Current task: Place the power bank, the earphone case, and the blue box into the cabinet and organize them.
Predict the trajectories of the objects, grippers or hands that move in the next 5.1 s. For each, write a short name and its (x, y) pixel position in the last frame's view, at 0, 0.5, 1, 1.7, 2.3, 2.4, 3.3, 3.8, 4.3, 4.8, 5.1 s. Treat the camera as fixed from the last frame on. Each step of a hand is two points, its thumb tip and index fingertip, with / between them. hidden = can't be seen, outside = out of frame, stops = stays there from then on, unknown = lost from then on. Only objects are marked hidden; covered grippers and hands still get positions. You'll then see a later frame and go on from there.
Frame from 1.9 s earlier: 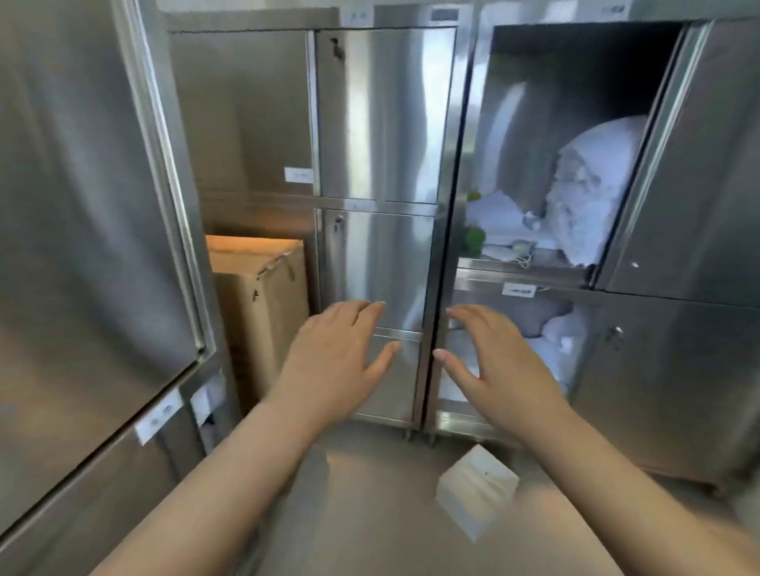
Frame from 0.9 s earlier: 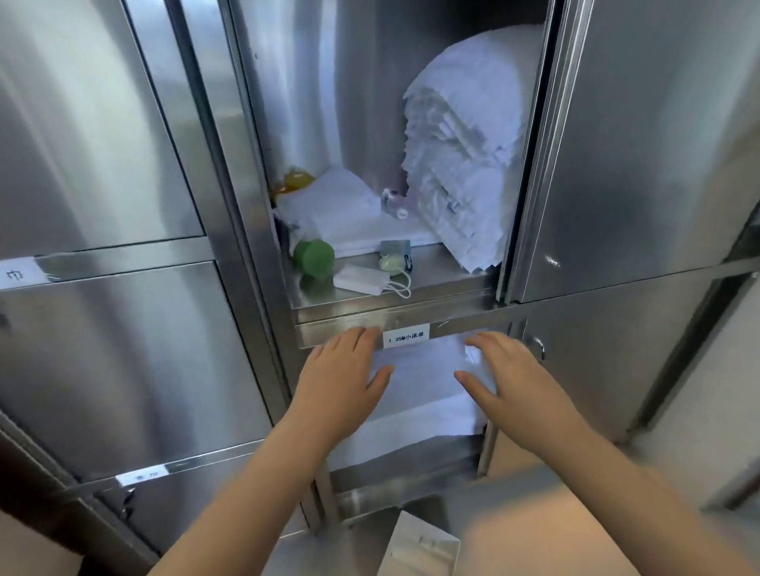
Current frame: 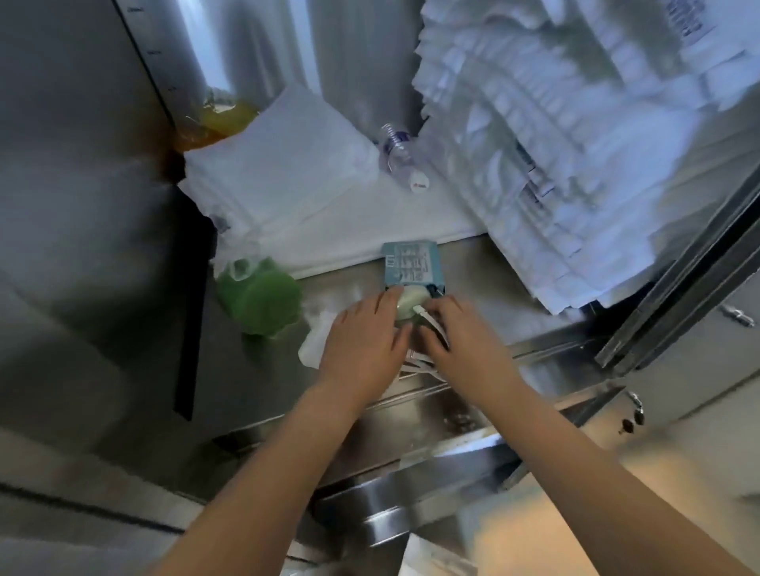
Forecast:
pale green earphone case: (411, 302) (396, 302) (364, 304) (367, 300) (386, 304) (390, 304) (410, 306) stops
small blue box: (412, 265) (412, 265) (412, 265) (423, 272) (460, 292) (464, 295) (473, 302) (476, 309) (477, 313) (488, 304) (492, 306)
left hand: (408, 321)/(398, 282) (392, 322)/(380, 288) (355, 325)/(349, 292) (360, 320)/(353, 290) (372, 320)/(367, 297) (382, 318)/(369, 289) (473, 346)/(467, 300) (485, 351)/(466, 309) (487, 351)/(466, 324) (494, 336)/(465, 306) (501, 335)/(468, 303)
right hand: (421, 329)/(422, 310) (413, 316)/(411, 312) (387, 320)/(381, 316) (435, 285)/(412, 261) (464, 321)/(446, 286) (470, 324)/(452, 292) (513, 339)/(495, 303) (506, 348)/(497, 316) (510, 347)/(501, 321) (510, 323)/(499, 295) (516, 315)/(503, 291)

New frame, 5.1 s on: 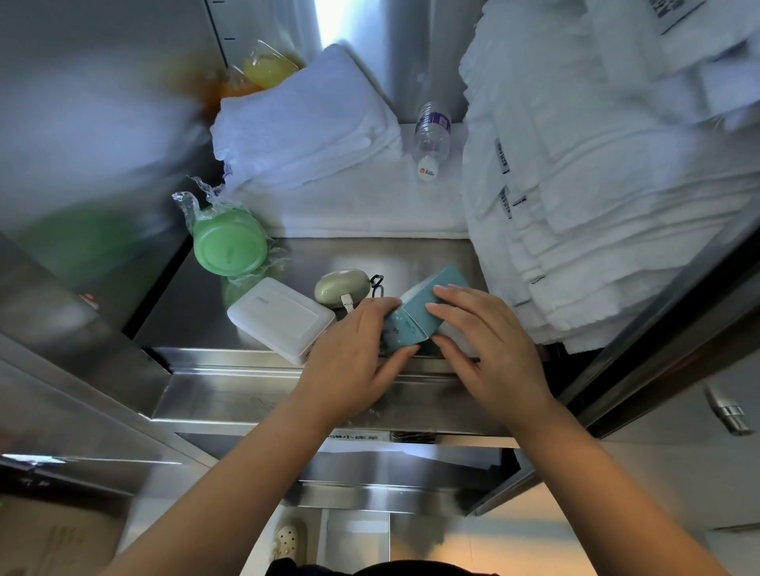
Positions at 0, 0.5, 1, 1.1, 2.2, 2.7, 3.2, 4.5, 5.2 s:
white power bank with cable: (281, 318) (281, 318) (281, 318) (280, 315) (305, 315) (308, 310) (277, 376) hidden hidden
pale green earphone case: (342, 287) (342, 287) hidden hidden (347, 276) (338, 266) (294, 308) hidden hidden
small blue box: (422, 309) (408, 303) (386, 300) (384, 301) (399, 283) (405, 284) (406, 292) hidden hidden
left hand: (413, 341)/(395, 298) (388, 322)/(383, 281) (373, 330)/(355, 264) (361, 351)/(346, 264) (324, 349)/(358, 285) (318, 350)/(352, 283) (296, 421)/(306, 332) unknown
right hand: (438, 326)/(432, 297) (424, 323)/(402, 273) (397, 340)/(386, 253) (398, 334)/(386, 253) (390, 313)/(405, 237) (395, 316)/(411, 240) (402, 323)/(408, 249) unknown

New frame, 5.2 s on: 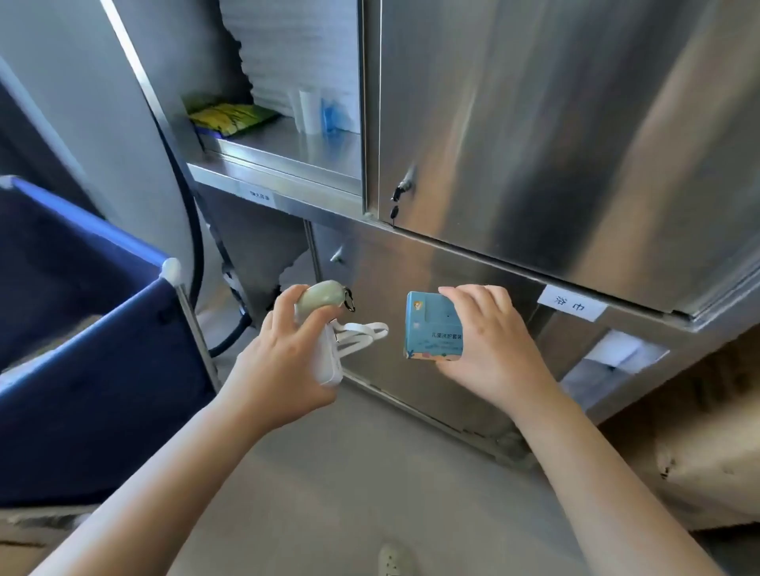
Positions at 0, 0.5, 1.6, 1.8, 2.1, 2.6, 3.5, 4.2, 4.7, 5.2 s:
white power bank with cable: (318, 354) (206, 255) (272, 140) (278, 145) (287, 149) (290, 148) (281, 140) stops
pale green earphone case: (321, 299) (199, 219) (292, 117) (305, 128) (318, 136) stops
small blue box: (437, 325) (263, 197) (318, 119) (329, 124) (331, 126) (304, 90) stops
white paper roll: (309, 110) (309, 110) (309, 110) (309, 110) (309, 110) (309, 110) (309, 109) (304, 106) (304, 101) (292, 97)
left hand: (324, 382)/(339, 313) (213, 269)/(210, 215) (274, 142)/(290, 111) (278, 151)/(303, 122) (286, 152)/(311, 131) (287, 160)/(317, 123) (293, 92)/(298, 77) (289, 94)/(295, 88) (305, 97)/(296, 93) (289, 98)/(282, 90)
right hand: (435, 356)/(443, 293) (284, 237)/(289, 193) (330, 148)/(344, 133) (340, 153)/(359, 131) (340, 156)/(360, 130) (326, 104)/(329, 87) (311, 99)/(310, 95) (303, 96)/(305, 94) (328, 100)/(327, 91) (327, 105)/(325, 100)

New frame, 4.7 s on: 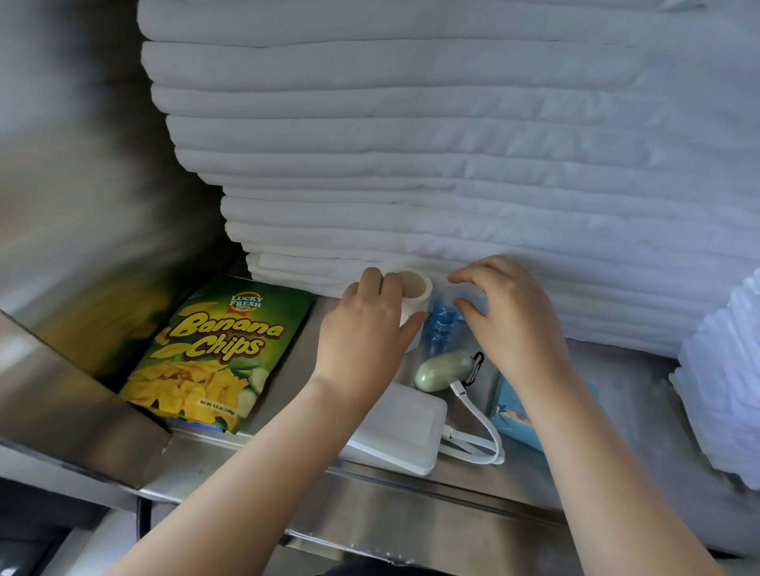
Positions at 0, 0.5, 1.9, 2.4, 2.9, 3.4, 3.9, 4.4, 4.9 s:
white power bank with cable: (392, 426) (392, 426) (392, 426) (392, 426) (395, 426) (375, 428) (368, 426) stops
pale green earphone case: (444, 371) (444, 371) (444, 371) (444, 371) (444, 371) (439, 369) (423, 362) (422, 366) (413, 360)
white paper roll: (407, 306) (376, 298) (327, 295) (319, 294) stops
small blue bottle: (441, 322) (442, 322) (356, 304) stops
left hand: (417, 309)/(389, 295) (373, 307)/(353, 292) (307, 296)/(302, 277) (365, 350)/(370, 322) (420, 470)/(409, 395) (412, 442)/(394, 367) (420, 386)/(426, 331) (425, 387)/(433, 332) (417, 385)/(421, 339)
right hand: (460, 299)/(454, 280) (453, 303)/(449, 295) (363, 287)/(359, 273) (433, 356)/(421, 346) (446, 417)/(453, 403) (447, 394)/(460, 392) (430, 387)/(431, 380) (426, 389)/(425, 406) (427, 390)/(437, 419)

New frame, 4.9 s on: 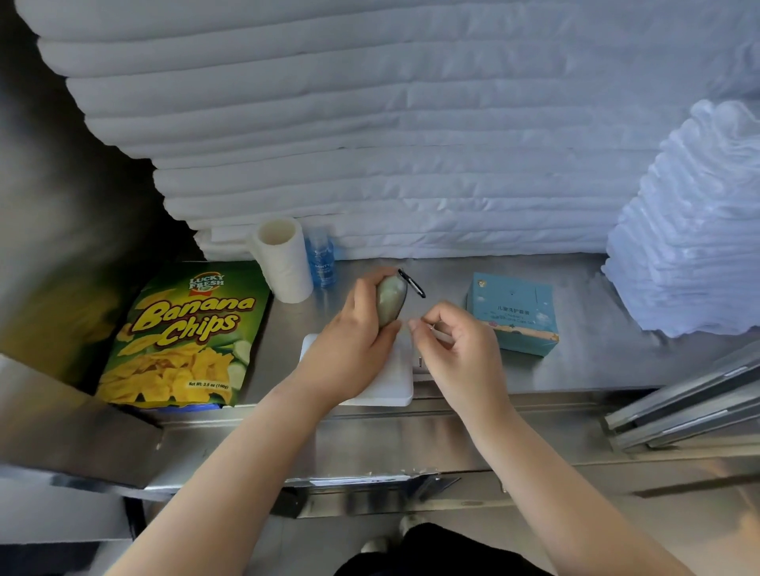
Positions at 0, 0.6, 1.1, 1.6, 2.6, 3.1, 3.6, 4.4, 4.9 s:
white power bank with cable: (359, 371) (359, 371) (365, 366) (369, 368) (370, 354) (346, 347) (331, 348) (341, 350) (340, 348)
pale green earphone case: (391, 298) (431, 299) (423, 298) stops
left hand: (399, 319)/(394, 277) (428, 310)/(436, 262) (413, 405)/(384, 336) (417, 410)/(390, 334) (417, 396)/(390, 319) (391, 388)/(359, 312) (368, 384)/(339, 308) (337, 349)/(336, 321) (339, 341)/(333, 321)
right hand: (410, 319)/(424, 342) (445, 358)/(443, 354) (434, 368)/(440, 372) (432, 373)/(433, 365) (420, 353)/(420, 351) (411, 364)/(403, 344) (415, 318)/(395, 319) (388, 330)/(371, 297) (387, 337)/(365, 302)

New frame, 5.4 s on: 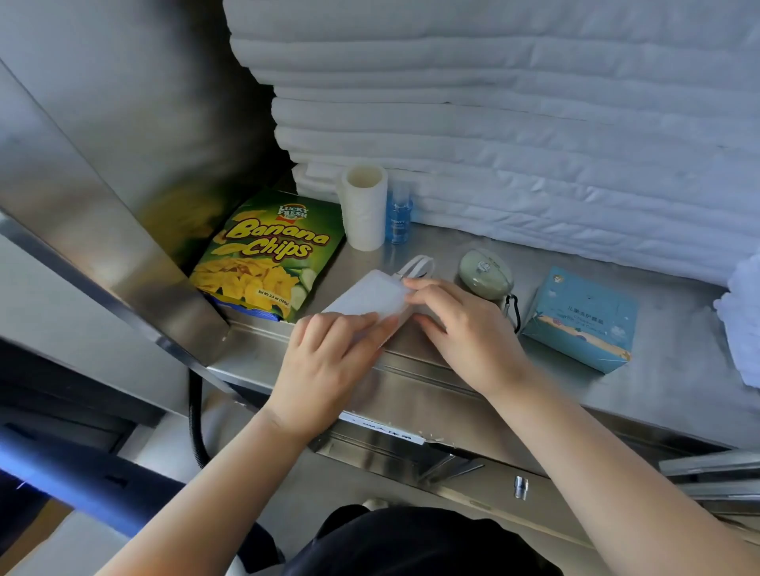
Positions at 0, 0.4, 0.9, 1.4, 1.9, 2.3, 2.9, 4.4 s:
white power bank with cable: (366, 306) (364, 304) (344, 304) (351, 305) (428, 273) (460, 246) stops
pale green earphone case: (484, 274) (484, 274) (466, 273) (462, 271) (541, 286) (571, 300) (481, 233) (441, 219)
small blue box: (581, 318) (581, 318) (581, 318) (581, 318) (581, 318) (581, 318) (581, 318) (485, 282)
left hand: (374, 336)/(390, 308) (393, 359)/(392, 307) (380, 340)/(363, 299) (368, 343)/(377, 304) (421, 298)/(468, 277) (433, 265)/(491, 256) (403, 281)/(412, 248) (393, 313)/(399, 284)
right hand: (420, 317)/(413, 301) (426, 302)/(419, 284) (477, 287)/(463, 260) (469, 294)/(461, 261) (558, 306)/(548, 276) (590, 322)/(574, 287) (495, 262)/(480, 223) (440, 325)/(466, 288)

